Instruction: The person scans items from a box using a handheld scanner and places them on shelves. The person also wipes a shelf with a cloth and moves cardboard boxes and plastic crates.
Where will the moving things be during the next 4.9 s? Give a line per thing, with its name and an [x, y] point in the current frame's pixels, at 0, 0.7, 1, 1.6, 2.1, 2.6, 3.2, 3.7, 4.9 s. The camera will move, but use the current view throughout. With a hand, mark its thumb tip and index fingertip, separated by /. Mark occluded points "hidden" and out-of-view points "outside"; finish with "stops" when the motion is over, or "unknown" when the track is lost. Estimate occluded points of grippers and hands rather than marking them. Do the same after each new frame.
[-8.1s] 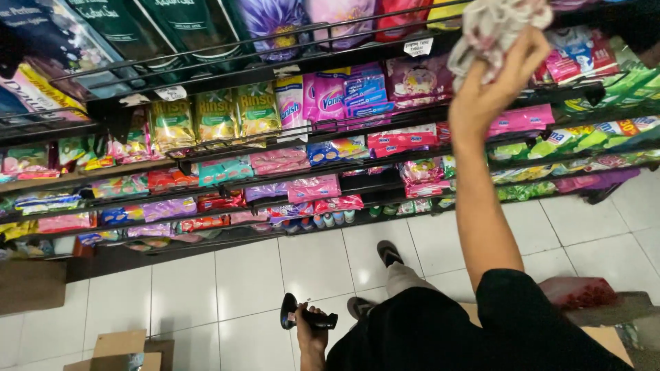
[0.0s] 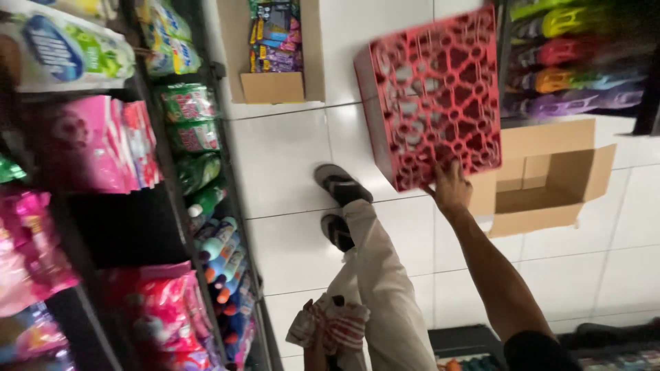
red and white checked cloth: hidden hidden [279, 314] outside outside outside hidden hidden hidden
red plastic crate stool: [431, 98] outside stops
cardboard box of sachets: [273, 43] [273, 43] [273, 43] [132, 70] [159, 170] outside stops
right hand: [422, 188]/[436, 161] [418, 357]/[428, 327] [389, 229]/[396, 205] [168, 171]/[166, 156] [184, 252]/[182, 243] outside unknown

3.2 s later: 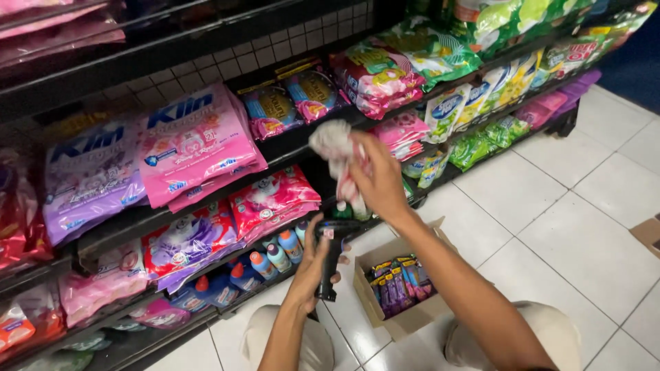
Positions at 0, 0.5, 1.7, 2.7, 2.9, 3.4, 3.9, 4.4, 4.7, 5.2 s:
red and white checked cloth: [340, 157] [312, 141] [318, 175] stops
black handheld barcode scanner: [332, 247] [323, 249] [429, 212] [431, 207] [415, 212] [429, 210] [435, 212] [355, 287] [370, 267] [382, 274]
blue and pink Downy sachet: hidden hidden hidden [372, 229] [370, 221] [380, 214] [383, 213] [360, 229] [327, 201] [336, 221]
left hand: [322, 233]/[320, 213] [326, 241]/[314, 219] [361, 244]/[363, 235] [358, 224]/[361, 222] [347, 215]/[352, 207] [369, 232]/[367, 218] [376, 241]/[371, 222] [352, 223]/[375, 232] [302, 195]/[338, 191] [328, 204]/[341, 219]
right hand: [350, 164]/[349, 139] [322, 165]/[307, 140] [414, 216]/[410, 218] [419, 210]/[417, 211] [405, 221]/[403, 220] [404, 223]/[410, 216] [410, 224]/[416, 220] [368, 272]/[364, 264] [363, 288]/[364, 273] [389, 287]/[384, 268]

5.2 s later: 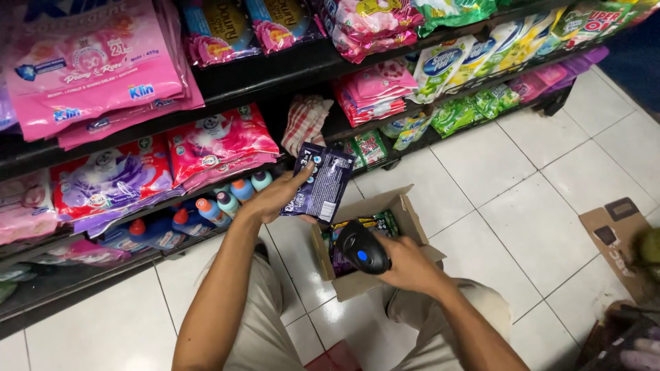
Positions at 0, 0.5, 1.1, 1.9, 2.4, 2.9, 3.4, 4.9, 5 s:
black handheld barcode scanner: [363, 248] [360, 247] [367, 244] [363, 222] [442, 158] [433, 204] [422, 223] [383, 153] [381, 155]
blue and pink Downy sachet: [319, 182] [320, 182] [319, 178] [351, 174] [374, 171] [354, 167] [275, 108] outside outside
left hand: [312, 162]/[324, 179] [311, 161]/[326, 182] [303, 155]/[317, 170] [324, 154]/[358, 167] [344, 177]/[346, 165] [345, 155]/[341, 143] [272, 79]/[270, 68] [237, 14]/outside [240, 5]/outside
right hand: [369, 264]/[366, 242] [366, 261]/[363, 241] [373, 259]/[369, 238] [372, 220]/[381, 203] [408, 167]/[419, 164] [409, 215]/[411, 213] [403, 232]/[403, 231] [376, 169]/[389, 148] [375, 169]/[387, 145]

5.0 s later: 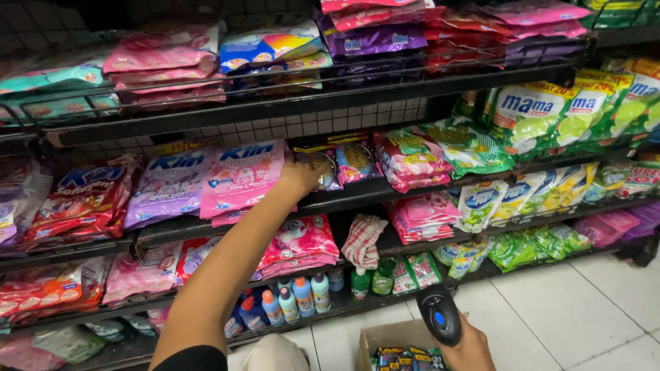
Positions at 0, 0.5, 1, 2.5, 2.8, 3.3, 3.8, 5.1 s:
black handheld barcode scanner: [439, 315] [457, 331] [503, 309] [454, 345] outside outside outside [444, 363]
blue and pink Downy sachet: [319, 168] [318, 180] [293, 218] stops
purple Downy sachet: hidden hidden hidden [388, 351] outside [385, 365] [357, 329] [348, 350]
left hand: [323, 188]/[331, 159] [328, 198]/[321, 166] [383, 358]/[389, 342] [374, 362]/[395, 342] [355, 350]/[369, 322] [370, 370]/[387, 358] [336, 324]/[358, 329] [366, 347]/[387, 369]
right hand: [434, 330]/[445, 305] [446, 346]/[455, 328] [481, 308]/[485, 309] [439, 350]/[438, 340] outside outside outside outside/[419, 356]

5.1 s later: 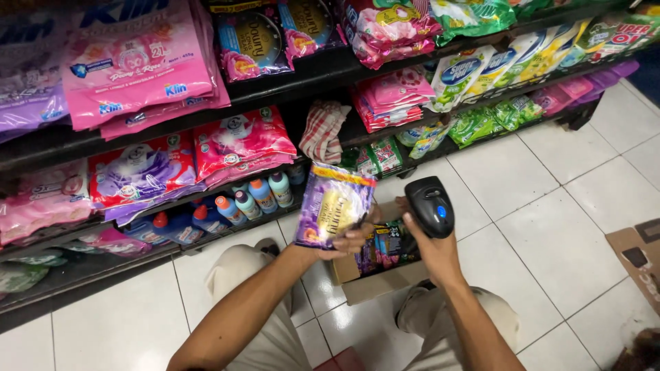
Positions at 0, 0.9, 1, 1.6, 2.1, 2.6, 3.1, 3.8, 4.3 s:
black handheld barcode scanner: [430, 207] [436, 187] [437, 185] [448, 180] [441, 180] [438, 178] [430, 180] stops
purple Downy sachet: [335, 206] [377, 214] [378, 209] [339, 129] [267, 20] [238, 17] [254, 30] [249, 24] [247, 12]
left hand: [354, 201]/[376, 219] [361, 191]/[377, 193] [376, 202]/[382, 197] [339, 116]/[336, 105] outside outside [264, 79]/[275, 23] [264, 69]/[267, 18] [258, 38]/outside
right hand: [405, 217]/[406, 203] [407, 198]/[414, 191] [407, 197]/[413, 190] [425, 183]/[427, 177] [418, 187]/[417, 185] [415, 191]/[415, 188] [409, 196]/[409, 193] [409, 195]/[410, 190] [410, 194]/[416, 193]

